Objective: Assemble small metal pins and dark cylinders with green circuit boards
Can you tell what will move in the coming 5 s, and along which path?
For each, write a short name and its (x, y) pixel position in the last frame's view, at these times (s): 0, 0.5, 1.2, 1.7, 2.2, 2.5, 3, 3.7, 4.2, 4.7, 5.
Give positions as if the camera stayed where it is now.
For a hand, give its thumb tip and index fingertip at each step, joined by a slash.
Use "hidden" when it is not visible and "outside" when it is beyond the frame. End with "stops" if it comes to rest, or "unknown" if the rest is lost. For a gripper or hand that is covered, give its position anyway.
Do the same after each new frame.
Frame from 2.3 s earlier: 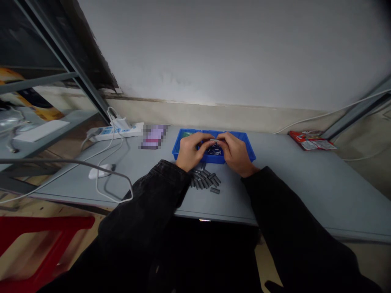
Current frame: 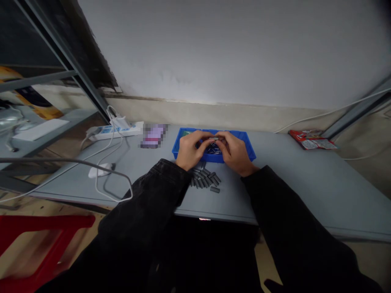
right hand: (218, 142)/(214, 138) (218, 142)/(214, 139) (218, 142)/(214, 139) (218, 142)/(214, 139) (218, 142)/(214, 140) (218, 142)/(214, 140) (218, 142)/(214, 140) (218, 142)/(214, 139) (219, 141)/(214, 141) (220, 141)/(217, 146) (219, 141)/(217, 146)

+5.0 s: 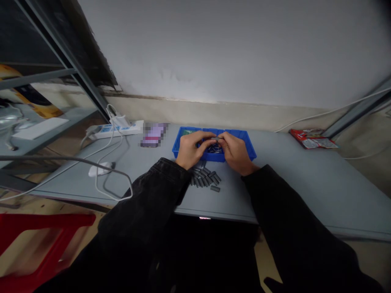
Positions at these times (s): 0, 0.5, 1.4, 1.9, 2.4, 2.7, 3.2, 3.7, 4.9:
left hand: (216, 140)/(216, 137) (215, 140)/(216, 137) (215, 140)/(216, 137) (213, 139)/(214, 135) (215, 140)/(215, 137) (216, 141)/(216, 138) (214, 140)/(216, 137) (209, 136)/(210, 135) (208, 134)/(208, 134)
right hand: (220, 140)/(217, 145) (219, 140)/(217, 145) (219, 140)/(217, 144) (219, 140)/(215, 136) (220, 139)/(216, 139) (220, 139)/(217, 142) (217, 141)/(214, 138) (223, 136)/(221, 136) (206, 164)/(204, 165)

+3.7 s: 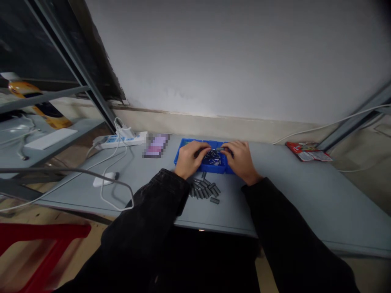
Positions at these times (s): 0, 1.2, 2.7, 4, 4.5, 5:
small dark cylinder: (203, 175) hidden (218, 156) (214, 152) stops
left hand: (210, 149)/(210, 148) (208, 148)/(208, 148) (216, 157)/(216, 153) (213, 155)/(214, 151) stops
right hand: (223, 148)/(221, 149) (207, 175)/(204, 176) (220, 152)/(217, 156) (218, 154)/(214, 155) (218, 154)/(215, 152) (217, 155)/(214, 150)

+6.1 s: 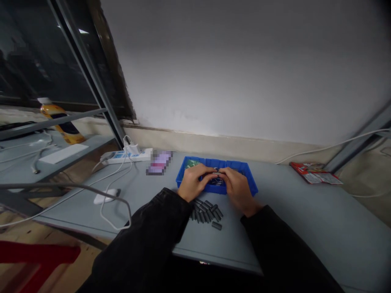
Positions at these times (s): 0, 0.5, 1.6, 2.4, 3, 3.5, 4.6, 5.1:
small dark cylinder: (218, 173) (218, 173) (218, 174) (248, 164) hidden hidden hidden hidden
small dark cylinder: (208, 203) (208, 203) (208, 203) (208, 203) (208, 203) hidden hidden (215, 170)
left hand: (216, 176)/(217, 173) (216, 175)/(218, 173) (215, 175)/(217, 173) (213, 173)/(215, 172) (213, 174)/(215, 172) (213, 174)/(215, 172) (207, 168)/(210, 164) (214, 175)/(216, 170)
right hand: (221, 175)/(217, 176) (220, 176)/(217, 174) (221, 175)/(218, 175) (245, 163)/(243, 163) (224, 177)/(222, 179) (200, 203)/(201, 203) (202, 191)/(201, 194) (217, 170)/(216, 173)

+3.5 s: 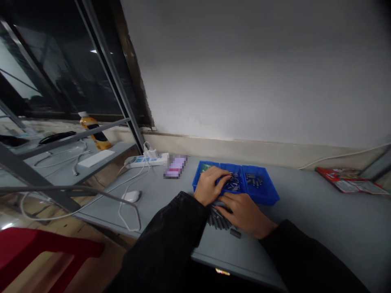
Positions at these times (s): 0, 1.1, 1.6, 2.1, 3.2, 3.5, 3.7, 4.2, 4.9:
small dark cylinder: hidden hidden (233, 174) (234, 177) (236, 177) (236, 177) (236, 177) (236, 177) (251, 167)
left hand: (230, 177)/(232, 176) (225, 171)/(228, 167) (232, 179)/(234, 174) (232, 178)/(234, 177) (234, 180)/(235, 178) (233, 178)/(235, 176) (233, 179)/(235, 177) (234, 180)/(235, 177) (230, 176)/(232, 175)
right hand: (218, 207)/(218, 206) (219, 194)/(219, 197) (235, 174)/(234, 177) (238, 179)/(232, 177) (238, 179)/(235, 180) (237, 180)/(235, 175) (239, 179)/(235, 179) (238, 180)/(235, 181) (254, 168)/(251, 169)

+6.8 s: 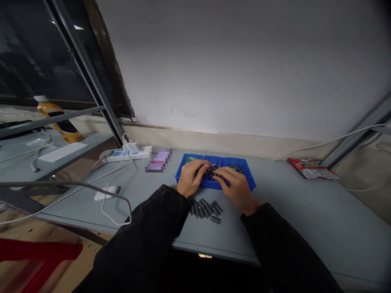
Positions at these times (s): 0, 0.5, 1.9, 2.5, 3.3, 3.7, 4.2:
small dark cylinder: (215, 174) (218, 170) (220, 157) (216, 167) stops
left hand: (208, 166)/(212, 166) (214, 173)/(216, 170) (217, 161)/(220, 156) (215, 170)/(217, 167) stops
right hand: (216, 177)/(211, 174) (221, 172)/(218, 171) (224, 158)/(219, 156) (219, 168)/(217, 167) stops

